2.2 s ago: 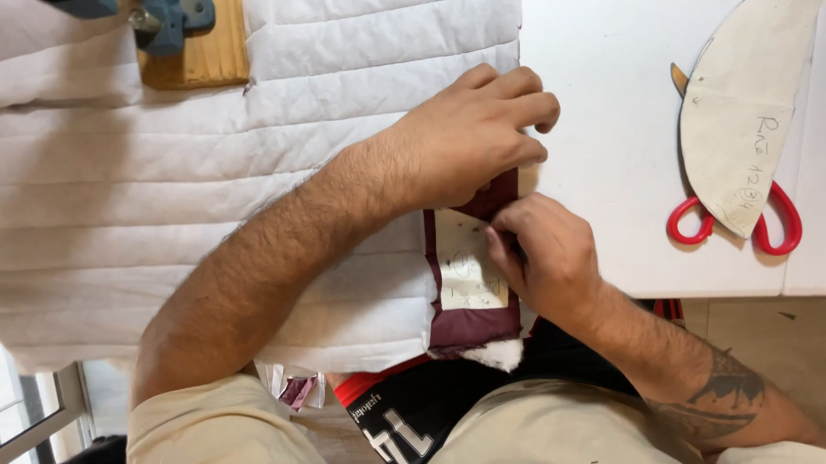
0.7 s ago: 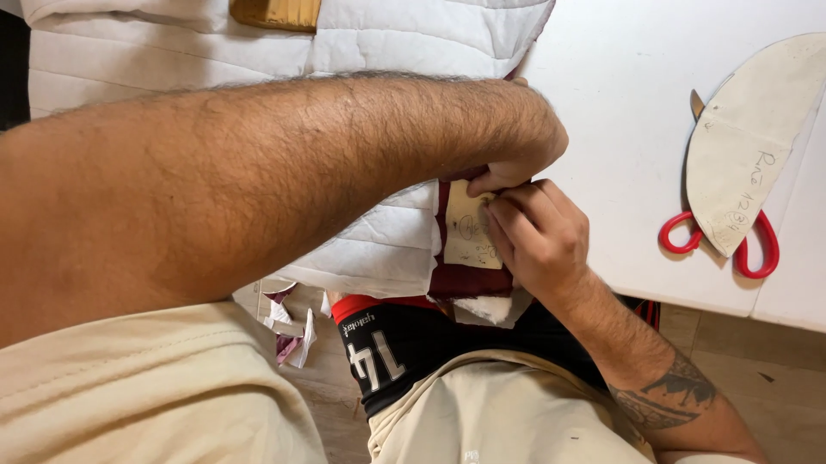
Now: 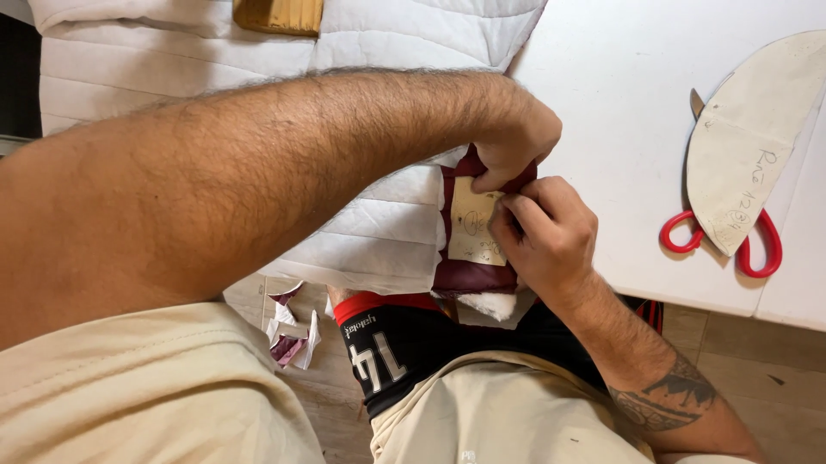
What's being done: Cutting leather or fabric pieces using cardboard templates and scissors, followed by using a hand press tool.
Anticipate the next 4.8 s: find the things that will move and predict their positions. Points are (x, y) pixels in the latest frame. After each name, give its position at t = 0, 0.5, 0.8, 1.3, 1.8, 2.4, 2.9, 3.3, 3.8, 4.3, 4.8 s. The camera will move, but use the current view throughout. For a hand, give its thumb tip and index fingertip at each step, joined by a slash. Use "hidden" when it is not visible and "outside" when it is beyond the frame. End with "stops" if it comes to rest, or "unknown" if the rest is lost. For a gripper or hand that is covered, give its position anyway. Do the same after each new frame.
red-handled scissors: (715, 204) (715, 204) (715, 204) (715, 204) (715, 204) (715, 204) (715, 204) (715, 204) (715, 204) (748, 179) (767, 210)
half-moon cardboard template: (749, 139) (749, 139) (749, 139) (749, 139) (749, 139) (749, 139) (749, 139) (749, 139) (771, 97) outside outside
small four-sided cardboard template: (475, 223) (478, 220) (479, 218) (476, 213) (477, 215) (479, 222) (483, 232) (499, 268) (499, 268) (499, 268) (481, 268)
white and maroon quilted fabric: (284, 71) (282, 67) (284, 68) (282, 71) (284, 68) (279, 73) (267, 95) (279, 125) (279, 125) (279, 125) (270, 161)
left hand: (468, 189)/(499, 179) (461, 170)/(538, 176) (480, 160)/(540, 173) (481, 168)/(542, 172) (487, 168)/(540, 173) (491, 163)/(532, 177) (474, 209)/(518, 186) (524, 234)/(576, 186) (545, 408)/(549, 388) (468, 332)/(452, 300) (484, 284)/(457, 261)
right hand: (513, 194)/(512, 207) (517, 190)/(514, 200) (516, 187)/(513, 197) (498, 182)/(508, 180) (491, 180)/(503, 176) (499, 189)/(501, 193) (600, 275)/(600, 284) (734, 245)/(774, 232) (751, 209)/(794, 176) (699, 230)/(758, 188) (765, 265)/(782, 230)

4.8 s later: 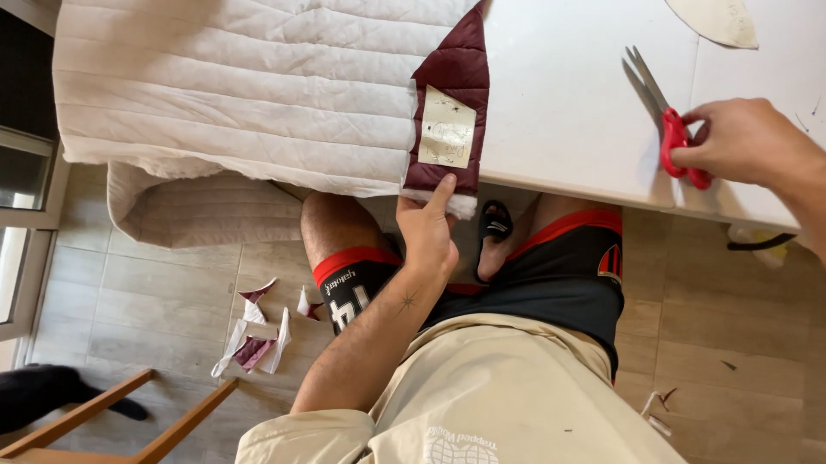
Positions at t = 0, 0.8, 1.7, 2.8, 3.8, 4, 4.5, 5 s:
red-handled scissors: (667, 119) (550, 204) (511, 188) (477, 183) (478, 215) (489, 250) (498, 244) (472, 251)
small four-sided cardboard template: (447, 129) (434, 119) (433, 120) (432, 120) (446, 135) (449, 133) (445, 128) (441, 129)
white and maroon quilted fabric: (265, 90) (290, 133) (313, 143) (308, 147) (297, 122) (315, 102) (286, 81) (280, 77)
left hand: (451, 178)/(428, 170) (441, 181)/(437, 181) (446, 190)/(440, 195) (447, 185)/(443, 190) (444, 206)/(430, 199) (436, 205)/(415, 204) (433, 139)/(438, 135) (442, 144)/(450, 138)
right hand: (671, 160)/(682, 140) (562, 241)/(559, 227) (523, 220)/(537, 206) (495, 211)/(505, 196) (492, 247)/(489, 238) (484, 280)/(489, 274) (483, 274)/(488, 273) (459, 280)/(463, 283)

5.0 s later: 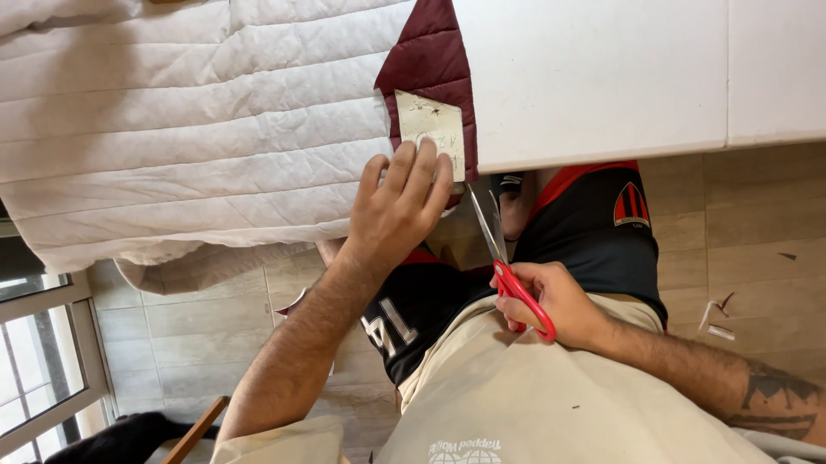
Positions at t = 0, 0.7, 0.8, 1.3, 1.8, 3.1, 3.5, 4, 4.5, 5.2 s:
red-handled scissors: (502, 268) (490, 237) (482, 226) (473, 201) (473, 202) (480, 179) (477, 162) (495, 206) (547, 249) (522, 240)
white and maroon quilted fabric: (232, 129) (240, 137) (243, 134) (262, 145) (276, 152) (280, 158) (277, 156) (276, 140) (243, 149) (248, 140)
left hand: (439, 168)/(446, 157) (443, 170)/(454, 146) (446, 171)/(458, 143) (454, 172)/(462, 142) (452, 169)/(464, 145) (453, 176)/(466, 145) (453, 174)/(463, 145) (444, 185)/(457, 165) (453, 209)/(437, 183) (426, 177)/(442, 188)
right hand: (496, 304)/(501, 305) (474, 273)/(483, 284) (465, 257)/(473, 269) (452, 233)/(469, 257) (459, 232)/(471, 257) (466, 209)/(475, 230) (462, 191)/(468, 212) (484, 247)/(486, 252) (537, 293)/(539, 293) (515, 283)/(523, 292)

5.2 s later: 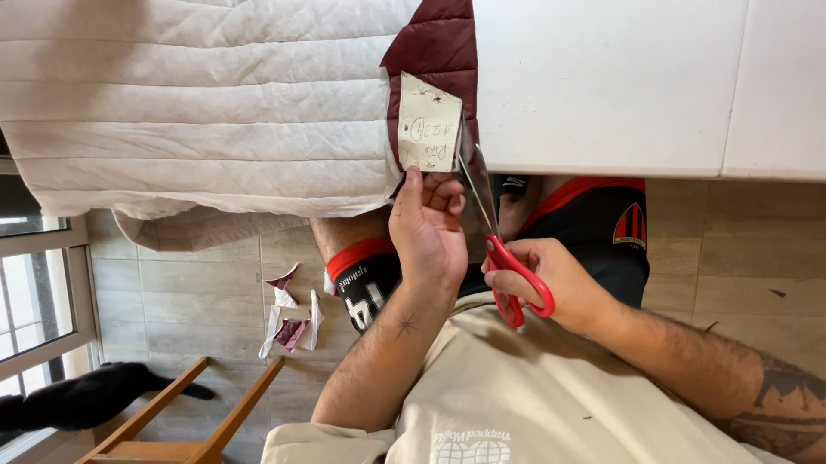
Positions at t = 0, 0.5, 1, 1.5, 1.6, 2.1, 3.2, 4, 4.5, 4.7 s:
red-handled scissors: (496, 242) (471, 167) (471, 147) (470, 145) (470, 149) (497, 183) (504, 125) (475, 103) stops
white and maroon quilted fabric: (239, 110) (249, 113) (262, 124) (248, 130) (239, 137) (239, 134) (260, 125) (263, 134) stops
left hand: (413, 169)/(427, 182) (423, 158)/(426, 188) (426, 160)/(428, 187) (432, 171)/(441, 178) (427, 170)/(437, 184) (434, 143)/(431, 165) (438, 152)/(434, 165) (441, 152)/(431, 164) (442, 153)/(429, 158) (439, 157)/(431, 185)
right hand: (482, 284)/(490, 293) (452, 205)/(460, 216) (449, 177)/(458, 190) (452, 183)/(458, 194) (451, 184)/(458, 197) (489, 220)/(501, 233) (516, 167)/(539, 154) (490, 140)/(498, 126) (486, 128)/(500, 118) (492, 138)/(501, 122)

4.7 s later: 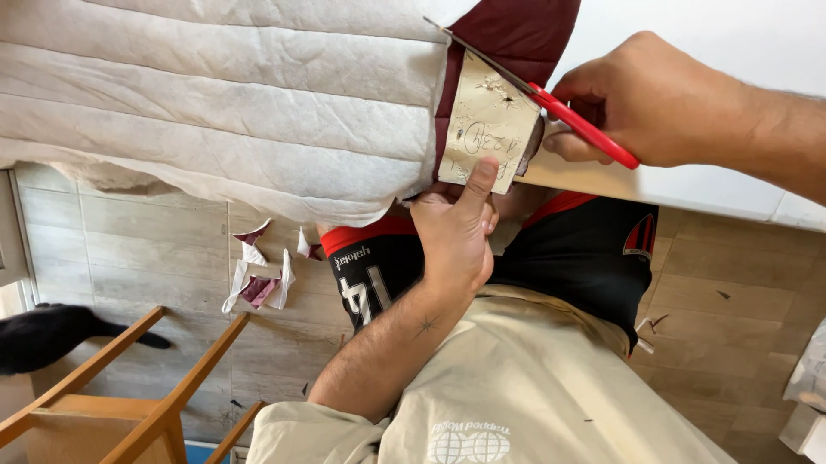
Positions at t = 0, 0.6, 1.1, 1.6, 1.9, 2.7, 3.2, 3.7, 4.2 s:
red-handled scissors: (536, 93) (553, 283) (500, 275) (524, 282) (524, 281) (450, 236) (540, 263) (550, 296) (496, 321)
white and maroon quilted fabric: (271, 103) (238, 105) (230, 98) (250, 91) (264, 84) (244, 91) (204, 119) (214, 126) (218, 110)
left hand: (493, 161)/(475, 191) (476, 232)/(437, 205) (454, 208)/(442, 187) (444, 207)/(448, 197) (451, 219)/(446, 203) (410, 208)/(410, 215) (383, 229)/(415, 226) (431, 226)/(444, 219) (378, 223)/(380, 224)
right hand: (555, 145)/(565, 125) (546, 328)/(545, 313) (497, 317)/(493, 303) (514, 323)/(511, 323) (511, 322)/(510, 316) (420, 285)/(419, 273) (537, 306)/(549, 299) (525, 337)/(536, 329) (486, 365)/(492, 344)

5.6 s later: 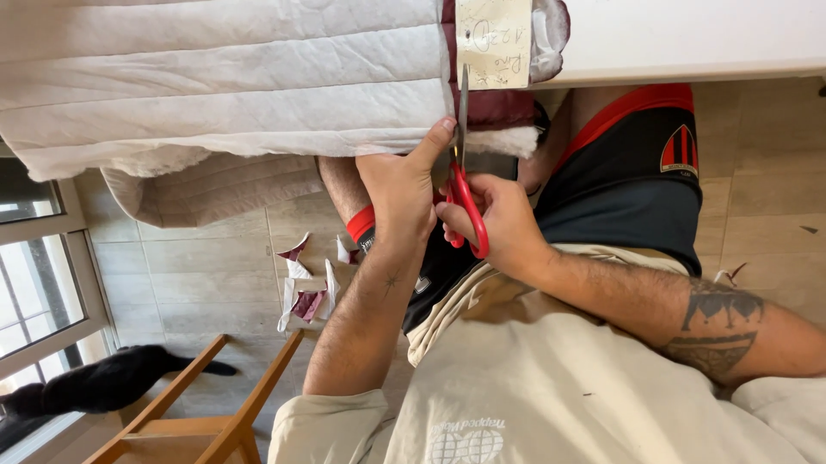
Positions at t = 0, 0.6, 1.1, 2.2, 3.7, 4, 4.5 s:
red-handled scissors: (458, 168) (456, 167) (457, 160) (456, 151) (463, 113) (463, 117) (465, 91)
white and maroon quilted fabric: (265, 80) (274, 81) stops
left hand: (464, 120)/(405, 94) (460, 118)/(404, 93) (457, 118)/(408, 95) (457, 120)/(418, 100) stops
right hand: (437, 210)/(441, 210) (440, 203)/(442, 203) (441, 198)/(443, 199) (438, 186)/(441, 183) (442, 155)/(447, 170) (444, 158)/(451, 174) (443, 123)/(458, 154)

